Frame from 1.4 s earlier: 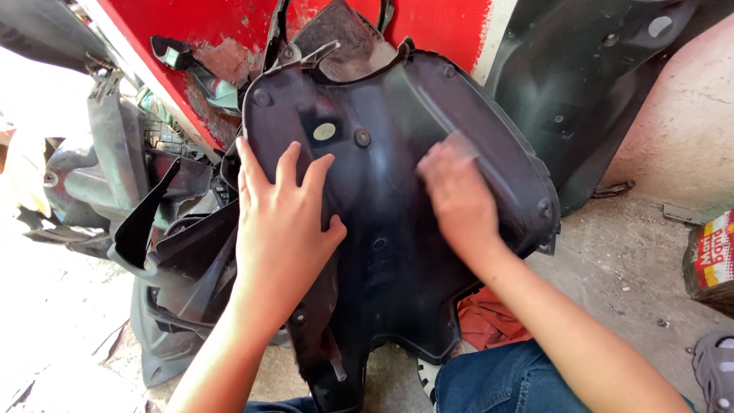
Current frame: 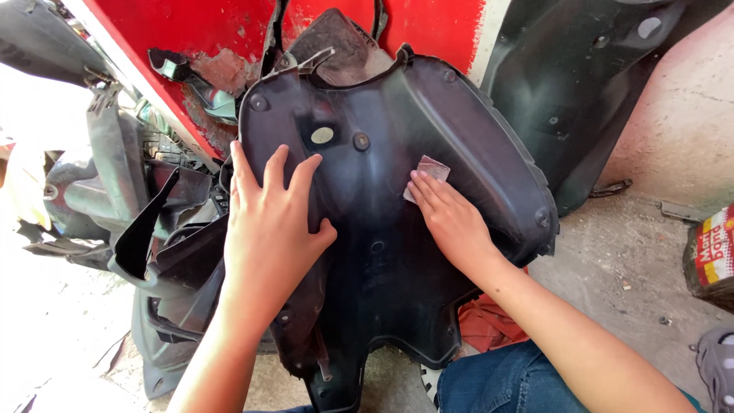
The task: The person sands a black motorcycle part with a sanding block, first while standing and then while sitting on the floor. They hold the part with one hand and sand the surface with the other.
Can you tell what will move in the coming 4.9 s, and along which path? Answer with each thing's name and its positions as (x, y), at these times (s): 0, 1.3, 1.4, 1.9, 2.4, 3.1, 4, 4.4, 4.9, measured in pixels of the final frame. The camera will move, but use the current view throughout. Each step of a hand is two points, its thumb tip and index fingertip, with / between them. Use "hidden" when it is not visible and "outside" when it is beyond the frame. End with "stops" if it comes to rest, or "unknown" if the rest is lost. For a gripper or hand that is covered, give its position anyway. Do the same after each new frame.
large black plastic motorcycle panel: (383, 226) (372, 227) (373, 227) (366, 224) (359, 226) (359, 225) (363, 222) (364, 222) (371, 224)
small gray sanding block: (425, 180) (423, 193) (430, 188) (436, 194) (429, 198) (453, 172) (430, 198) (425, 200) (436, 182)
left hand: (322, 222)/(311, 154) (313, 215)/(298, 149) (314, 215)/(298, 148) (307, 213)/(291, 147) (302, 214)/(286, 146) (300, 213)/(286, 147) (299, 215)/(289, 146) (301, 214)/(292, 146) (311, 215)/(300, 147)
right hand: (433, 213)/(413, 180) (425, 218)/(413, 195) (426, 208)/(419, 191) (435, 213)/(432, 201) (428, 233)/(423, 204) (439, 198)/(442, 175) (429, 207)/(427, 194) (426, 216)/(418, 201) (428, 208)/(423, 190)

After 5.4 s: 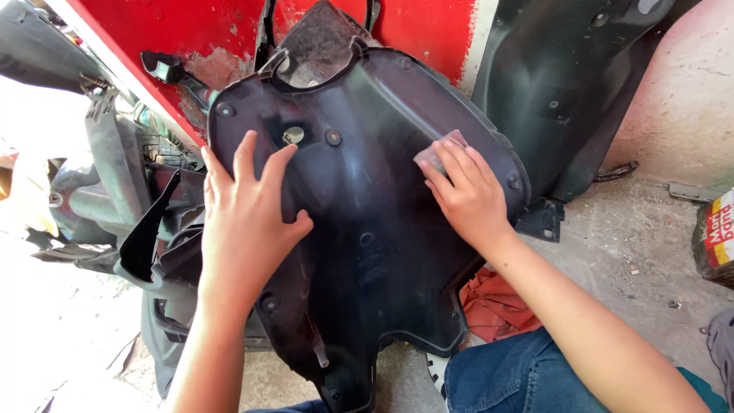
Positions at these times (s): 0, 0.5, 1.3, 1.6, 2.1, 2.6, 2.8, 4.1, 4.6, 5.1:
large black plastic motorcycle panel: (362, 219) (368, 220) (345, 217) (338, 217) (341, 217) (351, 216) (351, 218) (361, 221) (365, 226) (367, 227)
small gray sanding block: (442, 154) (431, 174) (459, 160) (446, 171) (433, 180) (461, 161) (433, 178) (432, 161) (465, 130) (439, 135)
left hand: (303, 217)/(287, 146) (308, 219)/(294, 144) (273, 212)/(216, 130) (259, 210)/(214, 137) (259, 211)/(223, 142) (276, 211)/(236, 139) (276, 211)/(238, 140) (286, 224)/(252, 151) (290, 229)/(255, 157) (294, 232)/(257, 156)
right hand: (428, 185)/(420, 165) (431, 197)/(422, 180) (441, 187)/(442, 162) (431, 201)/(430, 172) (426, 209)/(415, 189) (438, 191)/(440, 170) (429, 203)/(427, 182) (419, 185)/(414, 155) (440, 157)/(435, 131) (422, 166)/(418, 135)

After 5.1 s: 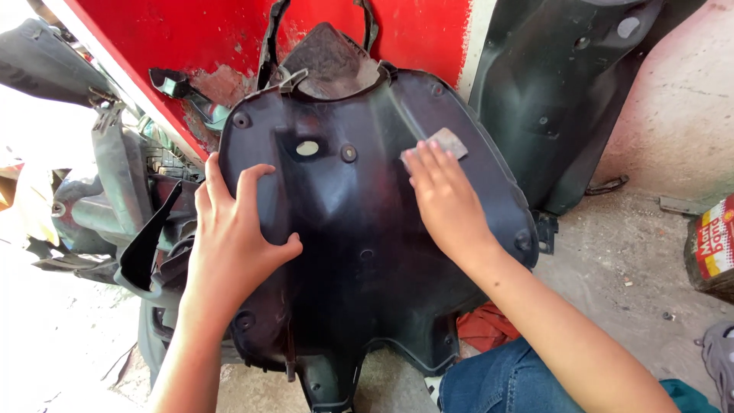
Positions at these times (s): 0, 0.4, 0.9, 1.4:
large black plastic motorcycle panel: (366, 235) (368, 236) (374, 240) (384, 240)
small gray sanding block: (436, 150) (436, 139) (449, 125) (424, 140)
left hand: (296, 239)/(264, 165) (298, 239)/(268, 167) (306, 243)/(278, 171) (319, 247)/(287, 175)
right hand: (420, 179)/(416, 150) (413, 171)/(409, 145) (427, 147)/(428, 118) (415, 179)/(403, 147)

